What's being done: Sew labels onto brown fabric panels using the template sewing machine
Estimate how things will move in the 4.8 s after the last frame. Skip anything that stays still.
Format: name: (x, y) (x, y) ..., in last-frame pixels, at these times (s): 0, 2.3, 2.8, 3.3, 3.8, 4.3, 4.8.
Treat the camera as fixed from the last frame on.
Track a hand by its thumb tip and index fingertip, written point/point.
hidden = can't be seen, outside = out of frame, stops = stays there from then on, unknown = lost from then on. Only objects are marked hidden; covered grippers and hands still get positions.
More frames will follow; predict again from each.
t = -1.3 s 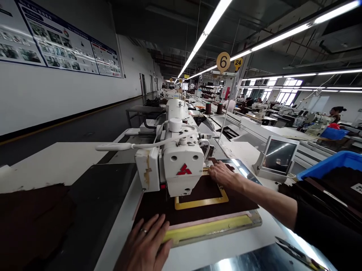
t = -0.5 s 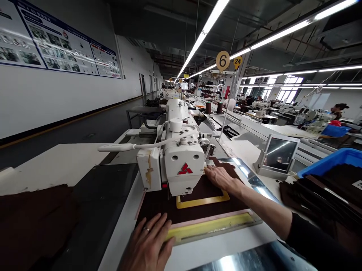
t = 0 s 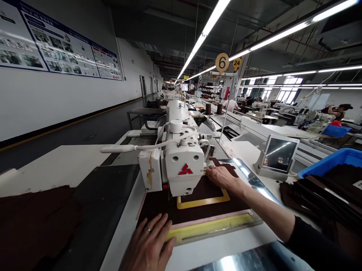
small brown fabric piece with white label: hidden (352, 243) outside (207, 185) (206, 186) (203, 184) (206, 186)
large brown fabric panel: (195, 199) (223, 192) stops
right hand: (207, 178)/(208, 173) outside (349, 215)/(335, 211) (198, 187)/(199, 187) (197, 196)/(194, 194) (195, 198)/(193, 194) (194, 200)/(194, 203)

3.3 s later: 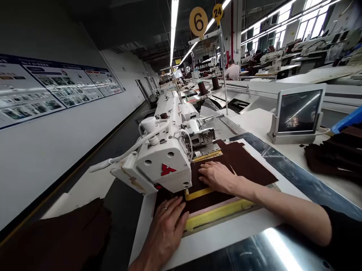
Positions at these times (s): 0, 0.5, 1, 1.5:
left hand: (186, 214)/(187, 202) (184, 201)/(187, 191) (183, 194)/(187, 193) (185, 204)/(190, 193)
right hand: (200, 177)/(202, 176) (202, 186)/(199, 184) (200, 188)/(198, 184) (198, 191)/(200, 193)

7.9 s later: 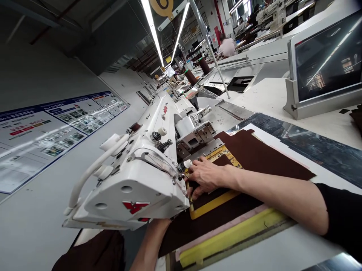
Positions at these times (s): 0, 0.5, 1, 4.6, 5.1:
right hand: (192, 199)/(189, 182) (198, 203)/(200, 188) (198, 207)/(195, 189) (200, 206)/(196, 190) (201, 204)/(195, 188)

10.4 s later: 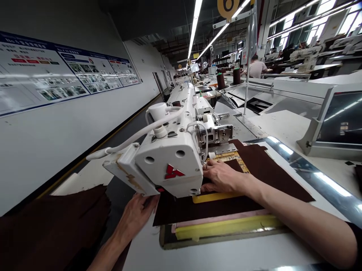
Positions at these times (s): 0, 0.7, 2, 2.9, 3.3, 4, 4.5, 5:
small brown fabric piece with white label: (221, 175) (224, 184) (232, 212) (230, 215) (229, 216) (233, 211) (231, 208) (230, 212)
large brown fabric panel: (232, 186) (235, 196) (243, 226) (243, 227) (243, 228) (244, 223) (243, 221) (240, 226)
yellow rectangular template frame: (221, 177) (224, 186) (235, 215) (234, 215) (233, 216) (234, 211) (231, 209) (231, 212)
left hand: (158, 196)/(159, 200) (147, 194)/(149, 195) (150, 195)/(152, 197) (207, 225)/(207, 206) (211, 223)/(206, 203) (221, 223)/(216, 200) (255, 224)/(246, 192) (255, 227)/(248, 201)
right hand: (201, 191)/(200, 180) (204, 202)/(201, 187) (208, 237)/(204, 213) (219, 236)/(210, 217) (228, 231)/(220, 210) (246, 207)/(243, 189) (249, 206)/(244, 194) (244, 188)/(245, 187)

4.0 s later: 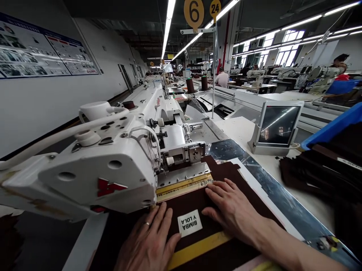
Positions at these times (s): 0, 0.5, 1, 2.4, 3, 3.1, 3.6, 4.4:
large brown fabric panel: (201, 228) (200, 227) (197, 232) (198, 227) (196, 232) (197, 232) (196, 234) (195, 235)
left hand: (179, 234)/(175, 210) (210, 226)/(205, 196) (210, 230)/(206, 204) (208, 259)/(194, 207) (214, 262)/(195, 209) (215, 263)/(196, 209) (217, 269)/(196, 210) (214, 270)/(195, 211)
right hand: (204, 211)/(202, 193) (206, 210)/(203, 198) (203, 191)/(205, 190) (209, 218)/(204, 199) (204, 223)/(204, 199) (204, 222)/(204, 198) stops

